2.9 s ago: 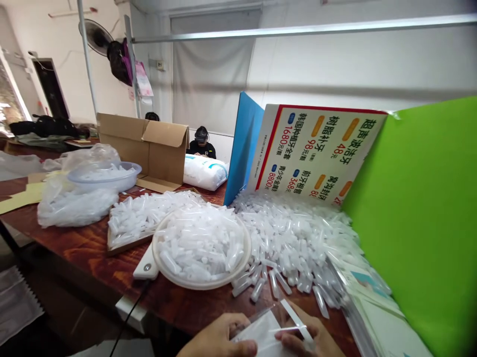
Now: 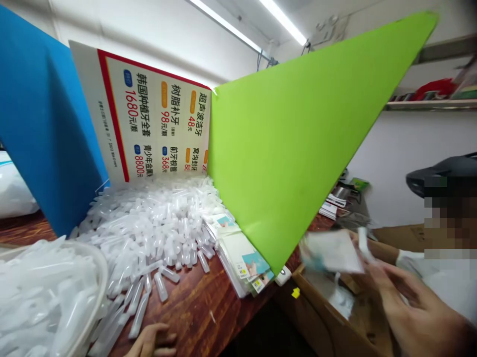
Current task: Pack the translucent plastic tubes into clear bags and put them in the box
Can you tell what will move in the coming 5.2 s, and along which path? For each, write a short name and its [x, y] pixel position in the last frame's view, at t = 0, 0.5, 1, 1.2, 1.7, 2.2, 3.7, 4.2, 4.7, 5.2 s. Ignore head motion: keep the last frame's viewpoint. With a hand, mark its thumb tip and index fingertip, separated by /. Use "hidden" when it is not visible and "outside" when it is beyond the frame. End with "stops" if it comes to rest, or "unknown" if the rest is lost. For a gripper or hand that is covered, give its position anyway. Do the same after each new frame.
clear bag with white and teal card: [244, 258] [242, 259] [228, 274] [144, 314] [160, 349] outside [124, 347] [117, 352] [112, 352] outside
translucent plastic tube: hidden hidden hidden hidden hidden hidden [50, 338] [152, 288] hidden hidden

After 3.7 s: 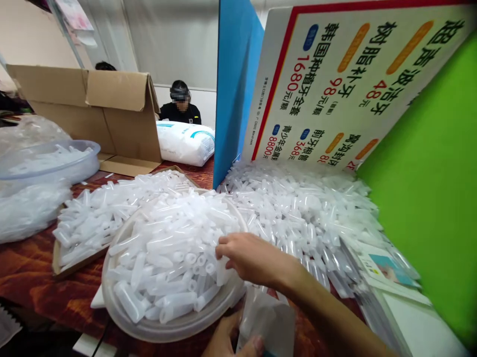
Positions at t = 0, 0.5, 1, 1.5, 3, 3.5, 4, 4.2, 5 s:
clear bag with white and teal card: [267, 325] [273, 338] [267, 330] [263, 333] hidden hidden hidden hidden hidden
clear bag with white and teal card: [421, 329] [421, 329] [421, 329] [421, 329] [421, 329] outside outside [287, 335] outside
translucent plastic tube: [222, 266] [289, 287] hidden hidden hidden hidden hidden hidden hidden
translucent plastic tube: hidden hidden hidden hidden hidden hidden hidden [307, 299] [304, 339]
left hand: [259, 337]/[263, 312] [262, 336]/[270, 327] [261, 329]/[267, 319] [238, 301]/[256, 304] unknown
right hand: [228, 260]/[216, 263] [295, 275]/[296, 267] [300, 287]/[281, 285] [286, 303]/[273, 282] unknown

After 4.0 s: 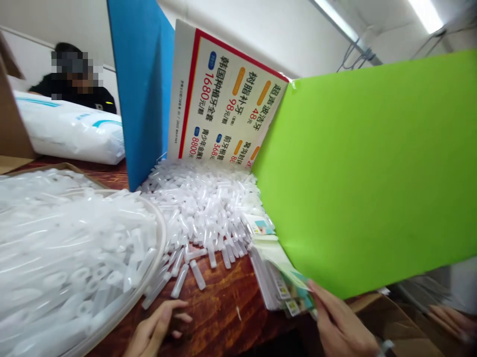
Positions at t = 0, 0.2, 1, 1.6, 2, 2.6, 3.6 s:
clear bag with white and teal card: [285, 270] [198, 302] [193, 337] [180, 337] [177, 336] [163, 321] [175, 336]
translucent plastic tube: hidden [213, 265] [205, 295] hidden hidden hidden hidden
left hand: [170, 306]/[188, 306] [182, 302]/[196, 291] [190, 347]/[198, 334] [174, 328]/[181, 320] [160, 354]/[173, 344] [129, 354]/[161, 303] [171, 332]/[177, 311]
right hand: [309, 296]/[300, 280] [226, 338]/[217, 320] [211, 282]/[210, 276] [204, 273]/[200, 266] [187, 312]/[184, 310] [111, 274]/[100, 277] [203, 277]/[200, 252]

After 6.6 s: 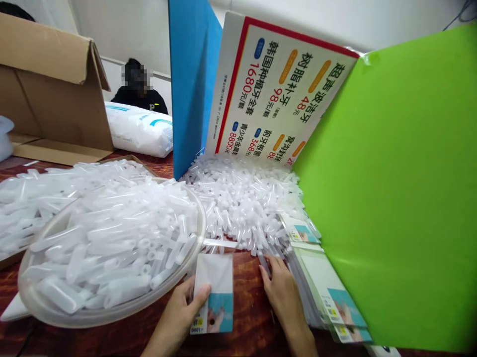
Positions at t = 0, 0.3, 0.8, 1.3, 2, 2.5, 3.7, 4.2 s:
clear bag with white and teal card: [213, 293] [219, 310] [216, 325] [219, 336] [180, 336] [174, 339] [179, 320] [204, 313]
translucent plastic tube: hidden hidden hidden hidden hidden hidden [223, 248] [222, 287]
left hand: [211, 284]/[216, 284] [222, 305]/[226, 298] [219, 323]/[218, 317] [220, 331]/[223, 326] [189, 317]/[194, 318] [188, 328]/[195, 322] [183, 309]/[197, 290] [208, 302]/[211, 298]
right hand: [266, 264]/[262, 258] [258, 268]/[261, 247] [249, 286]/[246, 281] [245, 292]/[250, 291] [220, 281]/[209, 278] [201, 318]/[202, 314] [230, 237]/[231, 236] [231, 264]/[231, 266]

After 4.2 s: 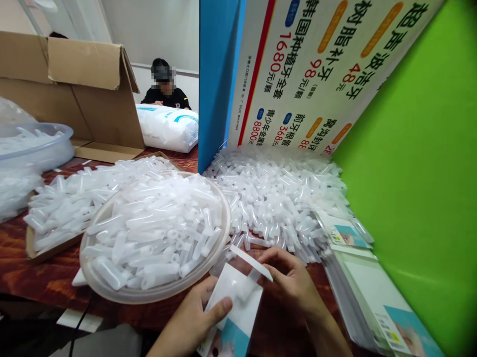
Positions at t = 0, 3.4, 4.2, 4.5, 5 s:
clear bag with white and teal card: [382, 307] [300, 292] [235, 287] [240, 325] [245, 325]
translucent plastic tube: hidden hidden [305, 241] [278, 281] hidden
right hand: [258, 262]/[258, 264] [293, 340]/[293, 329] [303, 241]/[304, 236] [285, 277]/[284, 272] [256, 275]/[256, 279]

